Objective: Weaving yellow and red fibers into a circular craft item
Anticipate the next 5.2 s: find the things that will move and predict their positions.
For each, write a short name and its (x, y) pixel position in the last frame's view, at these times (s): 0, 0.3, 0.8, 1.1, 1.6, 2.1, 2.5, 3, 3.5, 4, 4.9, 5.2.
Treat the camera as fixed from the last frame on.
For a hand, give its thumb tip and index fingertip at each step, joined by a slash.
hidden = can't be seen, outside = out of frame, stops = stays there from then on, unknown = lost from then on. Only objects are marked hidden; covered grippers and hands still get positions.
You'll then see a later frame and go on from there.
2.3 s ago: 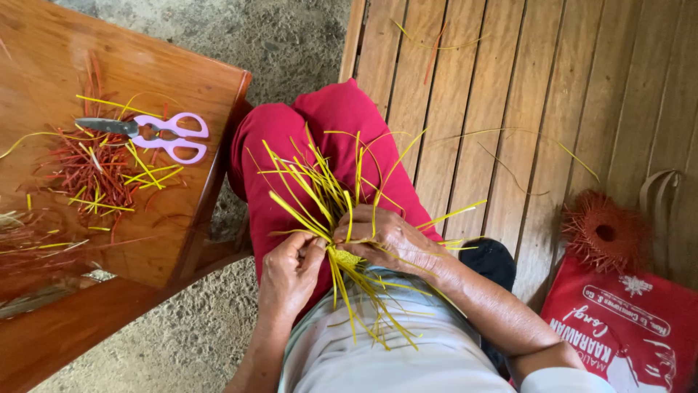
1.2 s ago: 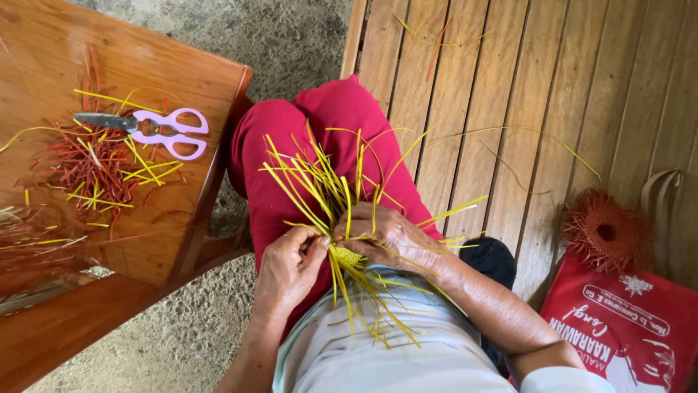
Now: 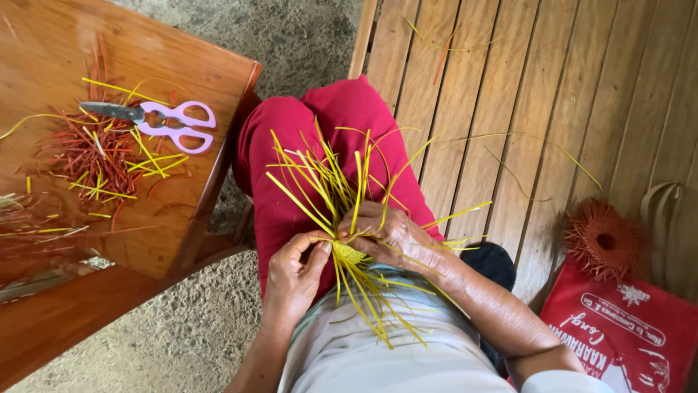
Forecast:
left hand: (326, 251)/(328, 241) (324, 249)/(327, 243) (325, 246)/(327, 242) (317, 238)/(319, 236) (329, 247)/(328, 243) (321, 247)/(320, 238) (320, 248)/(320, 241) (319, 249)/(319, 236) (313, 249)/(317, 238) (321, 249)/(316, 238) stops
right hand: (348, 242)/(344, 237) (347, 251)/(339, 246) (353, 251)/(343, 252) (354, 247)/(342, 250) (356, 246)/(344, 249) (340, 244)/(332, 233) (338, 243)/(331, 235) (338, 240)/(329, 230) (329, 244)/(322, 239) (328, 238)/(322, 234) (336, 253)/(327, 244) (348, 261)/(335, 248)

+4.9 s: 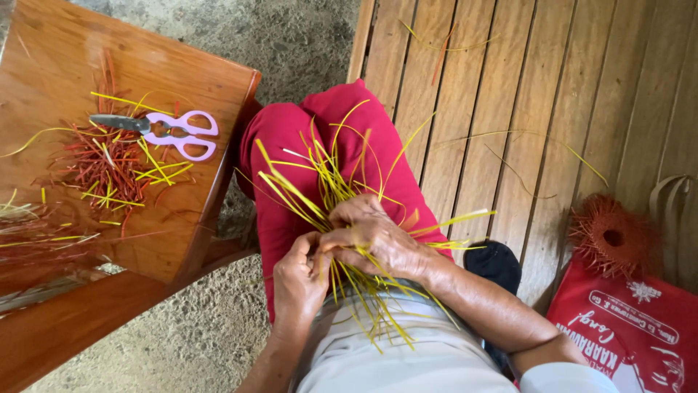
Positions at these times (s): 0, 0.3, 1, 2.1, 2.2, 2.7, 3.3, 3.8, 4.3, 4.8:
right hand: (335, 256)/(326, 248) (348, 264)/(335, 251) (359, 270)/(343, 259) (353, 259)/(337, 242) (353, 260)/(338, 241) (353, 257)/(336, 242) (340, 249)/(328, 241) (329, 239)/(322, 237) (335, 247)/(335, 241) (332, 248)/(328, 240)

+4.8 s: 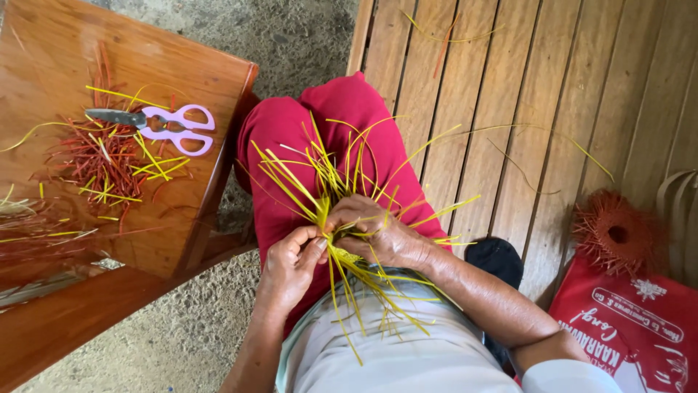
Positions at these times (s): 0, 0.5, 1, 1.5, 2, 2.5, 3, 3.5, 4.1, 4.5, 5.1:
left hand: (321, 245)/(327, 239) (323, 244)/(328, 237) (326, 248)/(327, 238) (323, 248)/(330, 244) (331, 257)/(325, 247) (320, 252)/(325, 240) (322, 249)/(321, 241) (323, 252)/(323, 240) (323, 251)/(322, 240) (320, 246)/(318, 235) (324, 244)/(322, 239)
right hand: (331, 242)/(327, 234) (352, 252)/(343, 253) (351, 251)/(339, 253) (351, 246)/(341, 248) (353, 250)/(346, 249) (351, 249)/(346, 248) (352, 249)/(346, 248) (344, 251)/(338, 242) (335, 246)/(330, 237) stops

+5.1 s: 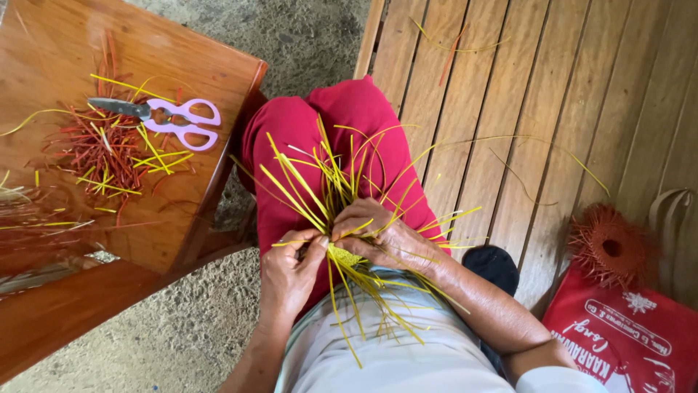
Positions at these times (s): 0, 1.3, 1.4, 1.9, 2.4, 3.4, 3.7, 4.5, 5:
left hand: (325, 245)/(323, 239) (325, 254)/(286, 212) (322, 253)/(304, 223) (317, 257)/(312, 248) (320, 250)/(315, 238) (323, 251)/(323, 237) stops
right hand: (335, 243)/(333, 242) (319, 248)/(316, 243) (317, 247)/(314, 242) (318, 251)/(312, 246) (328, 245)/(322, 242) (345, 265)/(336, 253) (351, 272)/(335, 258) (345, 255)/(334, 240) (332, 249)/(323, 235)

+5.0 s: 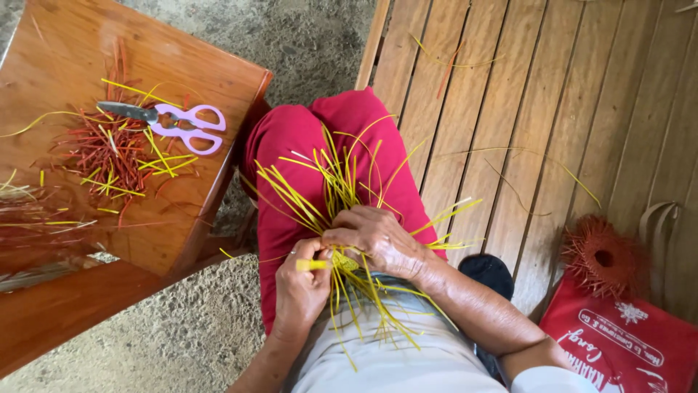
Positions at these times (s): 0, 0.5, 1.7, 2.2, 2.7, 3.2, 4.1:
right hand: (336, 254)/(327, 239) (332, 248)/(332, 240) (351, 281)/(341, 270) (354, 282)/(342, 271) (343, 260)/(337, 250) (340, 262)/(339, 249) (344, 261)/(345, 255)

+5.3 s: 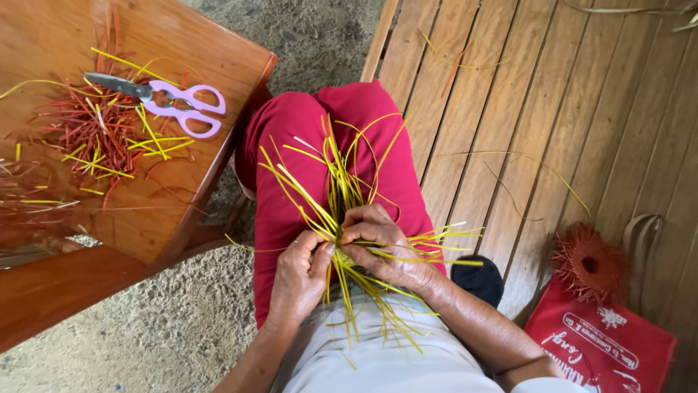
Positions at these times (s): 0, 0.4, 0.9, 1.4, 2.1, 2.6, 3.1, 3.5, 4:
right hand: (343, 248)/(341, 240) (345, 239)/(340, 232) (335, 243)/(324, 241) (333, 246)/(332, 237) (359, 275)/(349, 261) (350, 252)/(346, 239) (353, 260)/(343, 246) (339, 241)/(332, 232) (341, 249)/(336, 240)

